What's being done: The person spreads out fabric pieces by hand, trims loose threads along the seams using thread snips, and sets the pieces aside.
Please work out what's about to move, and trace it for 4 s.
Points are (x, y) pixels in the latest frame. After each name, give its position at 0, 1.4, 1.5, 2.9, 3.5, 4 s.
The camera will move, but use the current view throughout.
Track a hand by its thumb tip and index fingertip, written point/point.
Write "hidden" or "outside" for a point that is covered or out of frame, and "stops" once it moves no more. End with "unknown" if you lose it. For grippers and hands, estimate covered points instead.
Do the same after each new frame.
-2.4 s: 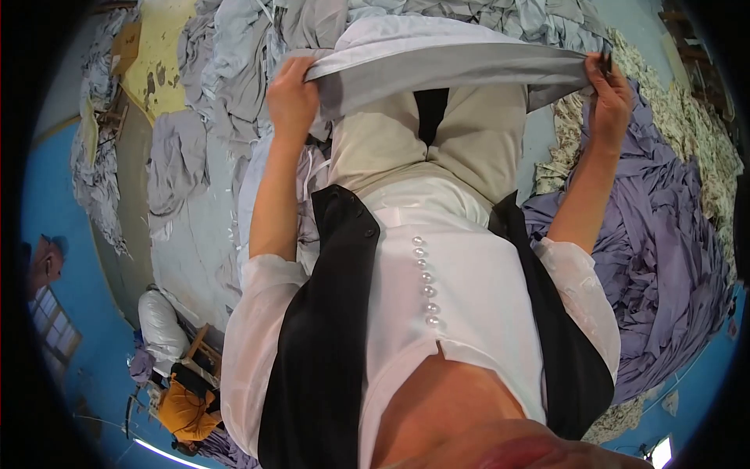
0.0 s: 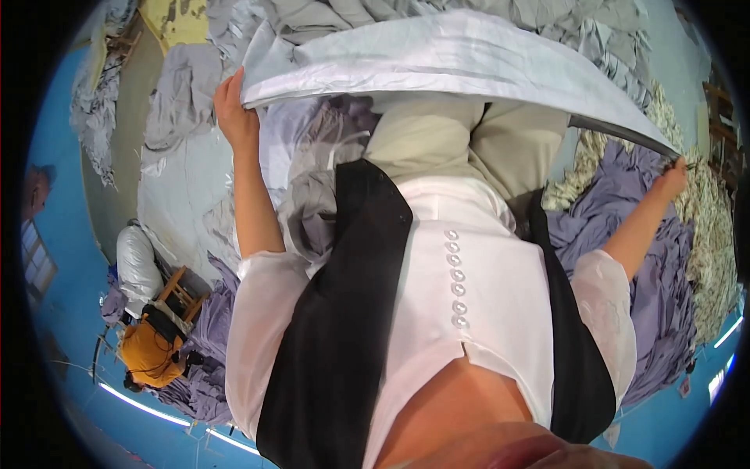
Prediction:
black thread snips: (682, 165) (668, 186) (664, 182) hidden (651, 7) outside
grey and pale blue fabric piece: (451, 61) (450, 67) (445, 67) (549, 22) (380, 120) (162, 417)
left hand: (252, 84)/(251, 56) (275, 71)/(280, 66) (274, 73)/(278, 67) unknown
right hand: (689, 169)/(687, 172) (666, 170)/(660, 170) (665, 169)/(660, 170) unknown

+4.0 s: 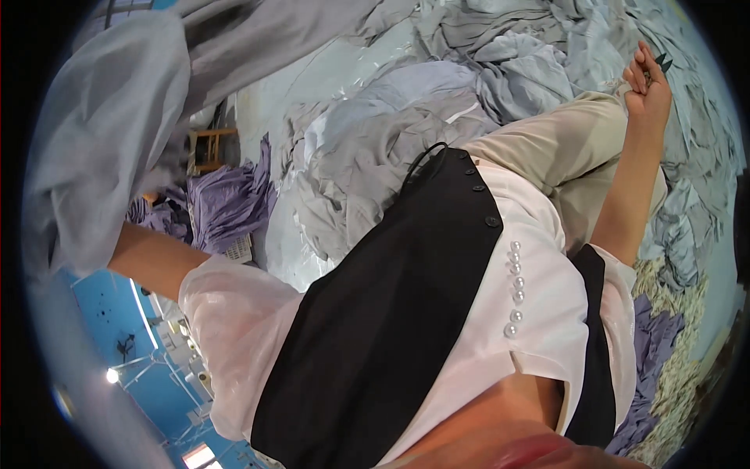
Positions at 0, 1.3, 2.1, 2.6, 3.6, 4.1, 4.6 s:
black thread snips: (657, 67) (694, 186) (665, 110) (521, 32) (629, 41) (628, 64) hidden
grey and pale blue fabric piece: (146, 100) (406, 113) stops
grey and pale blue fabric piece: hidden (550, 68) (536, 39) outside (565, 31) (561, 34) (666, 101)
left hand: (344, 202)/(346, 191) (545, 30)/(544, 34) (507, 9)/(520, 7) outside unknown
right hand: (647, 54)/(639, 41) (690, 174)/(687, 166) (648, 98)/(644, 94) (497, 35)/(500, 25) (603, 33)/(609, 31) (617, 51)/(614, 56) unknown

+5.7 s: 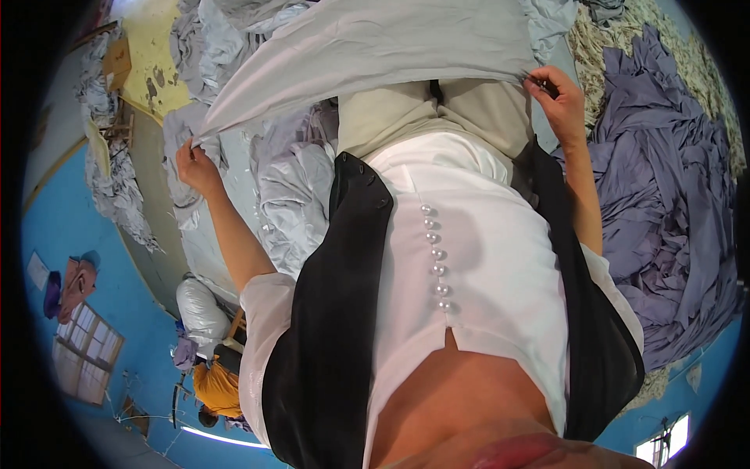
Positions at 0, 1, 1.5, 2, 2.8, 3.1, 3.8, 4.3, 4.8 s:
black thread snips: (543, 84) (515, 52) (523, 46) (522, 56) outside (490, 11) outside (488, 8) outside
grey and pale blue fabric piece: (393, 47) (361, 52) (361, 48) (353, 44) (338, 40) (342, 44) (374, 15) outside outside
left hand: (193, 151)/(191, 139) (167, 182)/(163, 173) (165, 197)/(162, 188) (168, 204)/(166, 199) (163, 199)/(161, 192) (166, 198)/(163, 194) (466, 8)/(464, 6) outside/(434, 5) (389, 23)/(394, 20)
right hand: (528, 84)/(532, 78) (505, 60)/(509, 37) (508, 43)/(517, 37) (502, 55)/(504, 49) outside (483, 8)/outside outside (479, 7)/outside outside/(505, 0)

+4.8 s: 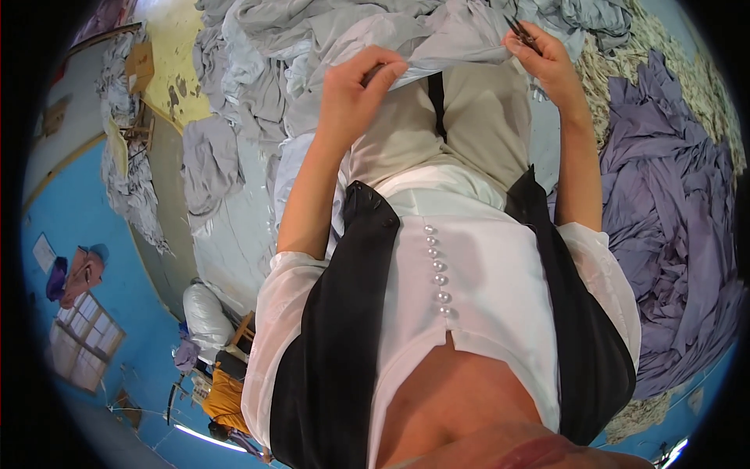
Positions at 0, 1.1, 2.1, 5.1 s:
black thread snips: (524, 35) (678, 41) (620, 39) hidden
grey and pale blue fabric piece: (416, 38) (464, 22) (436, 48) outside
left hand: (397, 68)/(402, 65) (380, 82)/(376, 69) (343, 107)/(337, 99) (225, 71)/(221, 69)
right hand: (510, 41)/(507, 41) (671, 30)/(666, 14) (602, 39)/(603, 27) unknown

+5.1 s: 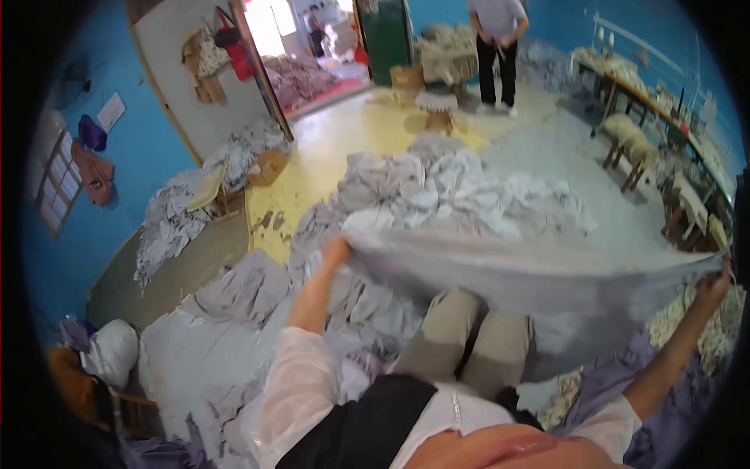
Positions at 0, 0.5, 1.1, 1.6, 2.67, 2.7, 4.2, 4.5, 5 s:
black thread snips: (727, 270) (602, 317) (612, 335) hidden (499, 327) (500, 327) (498, 340) (517, 343) (565, 326)
grey and pale blue fabric piece: (521, 276) (459, 299) (467, 320) (449, 317) (394, 307) (389, 308) (454, 310) (452, 306) (466, 308)
left hand: (347, 247)/(344, 244) (264, 319)/(265, 299) (460, 335)/(456, 333) (487, 338)/(484, 336) (480, 334)/(478, 329) (481, 332)/(479, 327) (477, 338)/(477, 337) (478, 337)/(477, 337) (408, 322)/(422, 312)
right hand: (722, 242)/(720, 235) (599, 308)/(602, 313) (614, 320)/(615, 321) (538, 331)/(538, 328) (486, 333)/(485, 333) (487, 331)/(487, 331) (496, 340)/(502, 339) (505, 337)/(509, 335) (522, 335)/(522, 326)

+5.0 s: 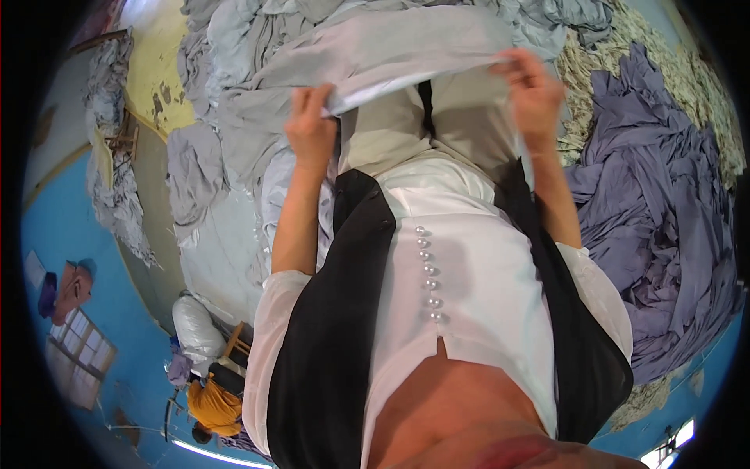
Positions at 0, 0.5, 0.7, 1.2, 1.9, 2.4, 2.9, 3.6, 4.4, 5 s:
black thread snips: (577, 57) (632, 42) (624, 58) (589, 80) (522, 85) (535, 75) (545, 89) (528, 86) (551, 122) (569, 69)
grey and pale blue fabric piece: (393, 49) (409, 34) (411, 31) (415, 64) (388, 78) (394, 76) (393, 76) (402, 58) (428, 72) (411, 61)
left hand: (323, 107)/(331, 85) (214, 139)/(208, 118) (217, 153)/(212, 125) (255, 171)/(259, 149) (225, 165)/(226, 153) (230, 163)/(230, 153) (240, 161)/(240, 154) (457, 84)/(460, 79) (471, 145)/(455, 144) (417, 160)/(415, 158)
right hand: (507, 70)/(502, 56) (617, 36)/(615, 28) (610, 53)/(608, 46) (580, 80)/(580, 70) (509, 91)/(511, 73) (520, 78)/(519, 81) (528, 86)/(529, 79) (513, 90)/(514, 96) (528, 128)/(527, 116) (554, 69)/(552, 55)

